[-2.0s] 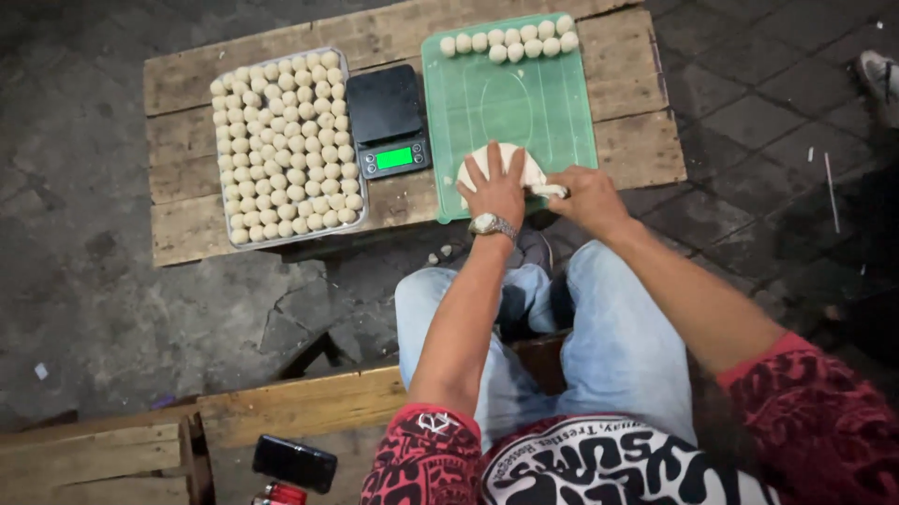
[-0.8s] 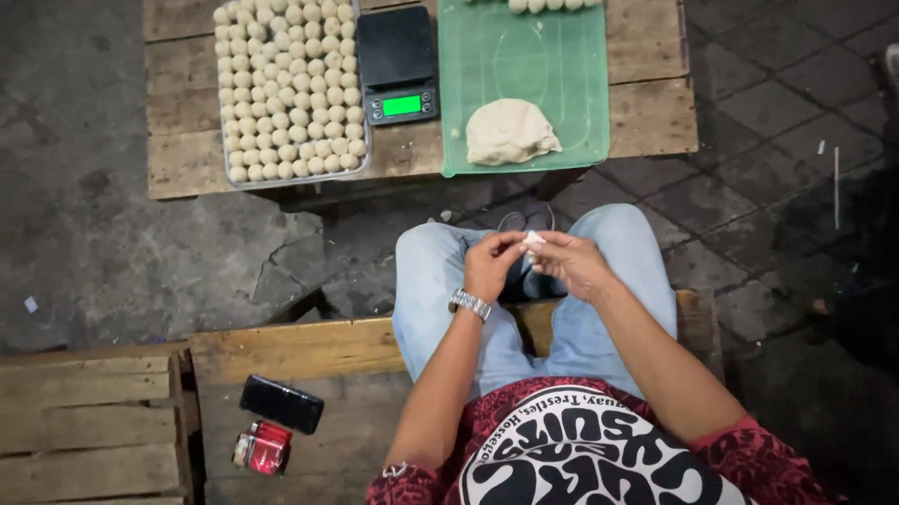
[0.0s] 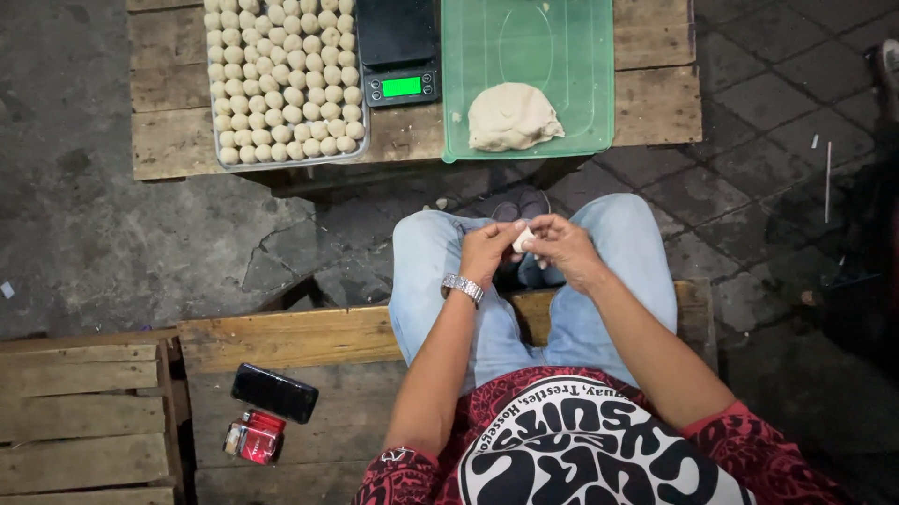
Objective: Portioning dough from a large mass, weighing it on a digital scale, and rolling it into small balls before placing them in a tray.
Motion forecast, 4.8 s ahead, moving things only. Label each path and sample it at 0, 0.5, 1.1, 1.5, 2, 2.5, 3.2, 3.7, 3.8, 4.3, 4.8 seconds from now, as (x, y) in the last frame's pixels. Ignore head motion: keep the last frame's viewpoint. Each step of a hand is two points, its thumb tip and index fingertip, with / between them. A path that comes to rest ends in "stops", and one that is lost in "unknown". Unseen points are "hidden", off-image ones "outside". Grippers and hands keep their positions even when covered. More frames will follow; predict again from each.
small dough ball: (524, 240) (532, 232) (527, 226) (533, 229) (528, 225) (530, 219) (525, 223) (412, 48) (402, 29) (405, 38) (405, 38)
left hand: (523, 224)/(520, 227) (527, 229)/(525, 228) (519, 229)/(512, 217) (533, 232)/(527, 221) (526, 228)/(523, 218) (520, 227)/(515, 221) (525, 225)/(519, 216) (413, 59)/(402, 49) (402, 40)/(388, 22) (402, 67)/(403, 60) (441, 127)/(439, 128)
right hand: (522, 246)/(532, 227) (527, 241)/(528, 221) (535, 231)/(535, 219) (534, 232)/(536, 228) (535, 228)/(534, 223) (541, 222)/(537, 223) (528, 237)/(531, 230) (531, 221)/(524, 218) stops

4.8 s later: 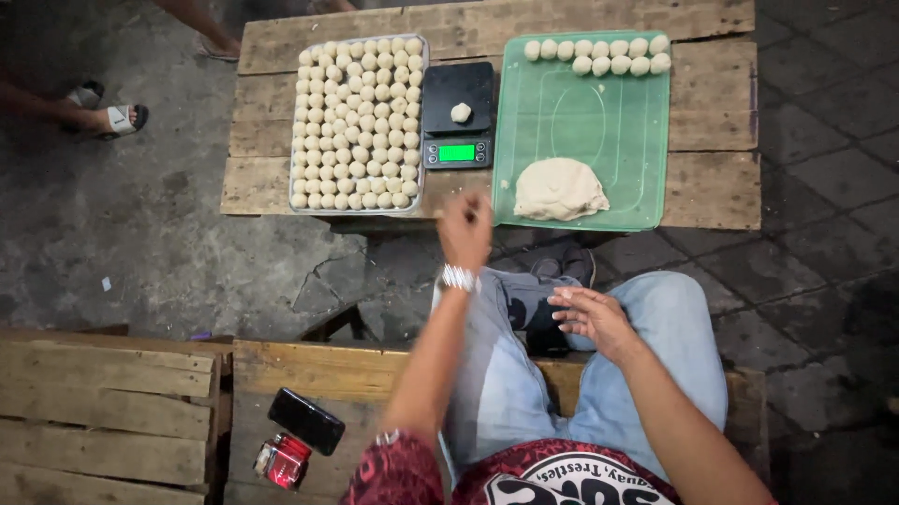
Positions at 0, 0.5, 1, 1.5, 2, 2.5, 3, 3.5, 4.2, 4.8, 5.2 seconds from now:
small dough ball: (461, 112) (461, 112) (461, 114) (505, 186) (550, 321) (552, 325) (555, 366) (541, 339) hidden hidden hidden
left hand: (483, 200)/(482, 200) (539, 275)/(543, 272) (466, 133)/(461, 113) (504, 190)/(500, 181) (532, 322)/(539, 313) (541, 340)/(542, 330) (544, 363)/(547, 370) (548, 354)/(540, 332) (527, 294)/(542, 276) (482, 273)/(526, 224) (611, 387)/(559, 296)
right hand: (562, 294)/(558, 291) (568, 291)/(560, 291) (564, 293)/(557, 291) (565, 287)/(576, 261) (561, 338)/(559, 315) (556, 338)/(553, 325) (559, 385)/(561, 371) (553, 366)/(555, 330) (529, 348)/(540, 302) (488, 401)/(466, 319) (481, 341)/(463, 262)

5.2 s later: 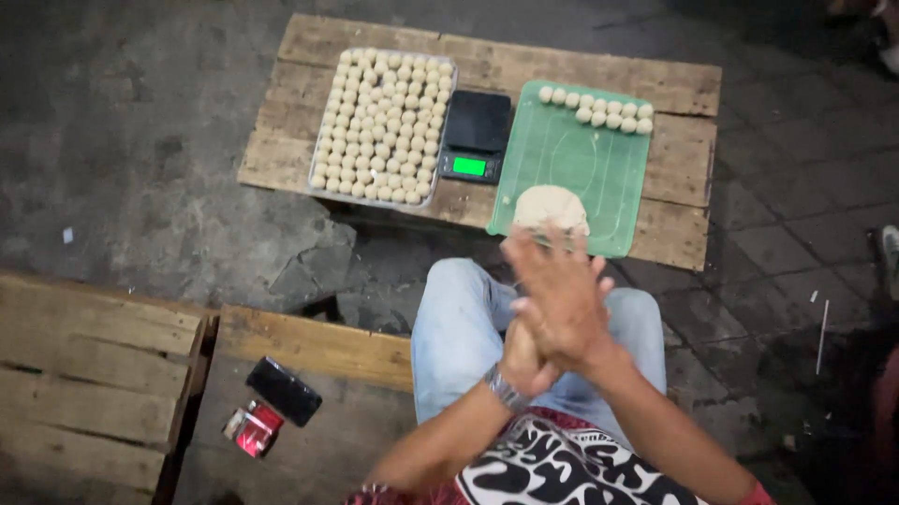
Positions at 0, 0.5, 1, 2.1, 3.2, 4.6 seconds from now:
small dough ball: hidden hidden hidden (532, 281) (568, 109) (572, 108)
left hand: (597, 358)/(564, 285) (526, 267)/(546, 230) (531, 336)/(573, 309) (520, 278)/(538, 261) (564, 119)/(567, 101) (555, 229)/(581, 209)
right hand: (507, 305)/(503, 242) (510, 287)/(501, 240) (481, 352)/(478, 302) (666, 260)/(668, 234) (640, 257)/(657, 247) (579, 237)/(586, 213)

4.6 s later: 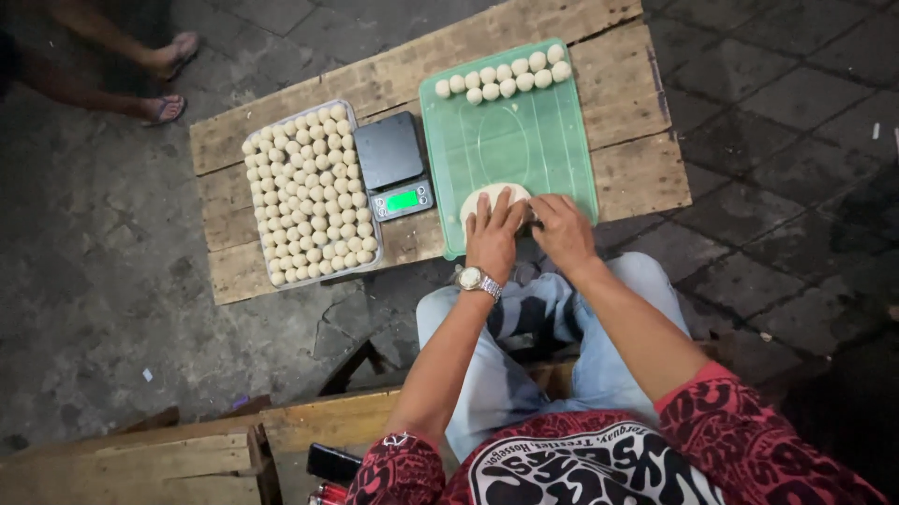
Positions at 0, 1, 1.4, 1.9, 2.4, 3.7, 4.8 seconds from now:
small dough ball: hidden (557, 220) (541, 259) (494, 332) (497, 344) (485, 341) (447, 248)
left hand: (509, 230)/(524, 201) (516, 222)/(530, 194) (534, 278)/(524, 258) (491, 328)/(490, 317) (487, 346)/(486, 328) (482, 343)/(482, 330) (448, 252)/(443, 245)
right hand: (537, 228)/(531, 203) (554, 218)/(561, 205) (544, 255)/(551, 241) (501, 344)/(492, 330) (512, 351)/(513, 332) (501, 352)/(497, 316) (551, 297)/(550, 281)

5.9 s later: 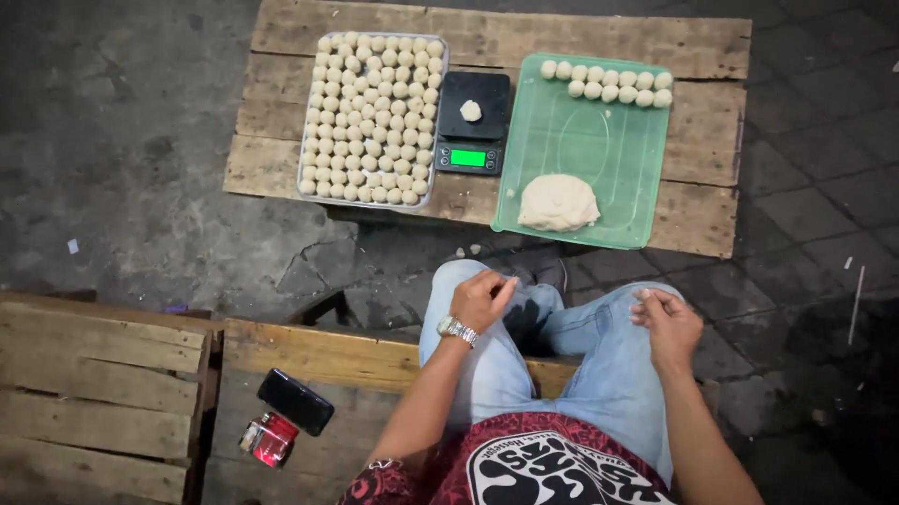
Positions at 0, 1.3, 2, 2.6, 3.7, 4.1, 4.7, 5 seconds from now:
tiny pinch of dough: hidden hidden (593, 213) (594, 214) (565, 248) hidden hidden hidden
left hand: (516, 282)/(503, 292) (522, 281)/(510, 288) (564, 246)/(583, 220) (561, 241)/(580, 220) (565, 251)/(561, 242) (483, 259)/(471, 231) (466, 269)/(469, 252) (467, 269)/(468, 254)
right hand: (645, 294)/(645, 291) (587, 218)/(591, 210) (593, 218)/(591, 209) (586, 215)/(598, 207) (569, 247)/(571, 239) (522, 214)/(524, 202) (466, 106)/(467, 101) (500, 98)/(498, 92)

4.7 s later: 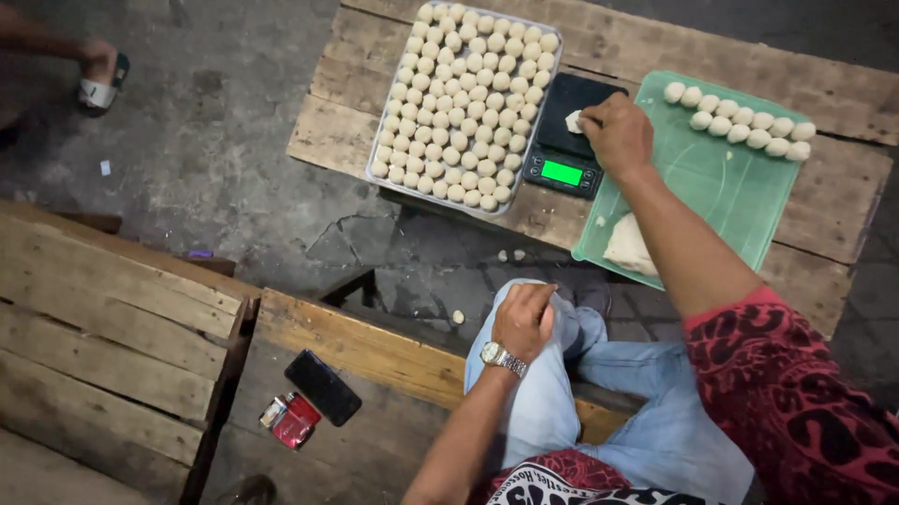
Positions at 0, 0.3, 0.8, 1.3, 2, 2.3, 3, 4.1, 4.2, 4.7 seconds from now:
small dough ball: (575, 122) (575, 122) (575, 122) (576, 120) (594, 293) (605, 351) (641, 350) (614, 360) (615, 364) hidden
left hand: (549, 303)/(555, 286) (549, 303)/(554, 287) (548, 302)/(555, 288) (551, 301)/(558, 289) (605, 302)/(597, 284) (611, 341)/(609, 343) (630, 346)/(643, 369) (639, 332)/(669, 315) (629, 331)/(644, 311) (620, 356)/(658, 386)
right hand: (581, 121)/(583, 116) (624, 120)/(623, 113) (620, 149)/(618, 136) (576, 127)/(581, 112) (613, 313)/(617, 289) (637, 375)/(638, 362) (673, 380)/(671, 375) (649, 384)/(661, 365) (648, 405)/(659, 390) (654, 437)/(661, 370)

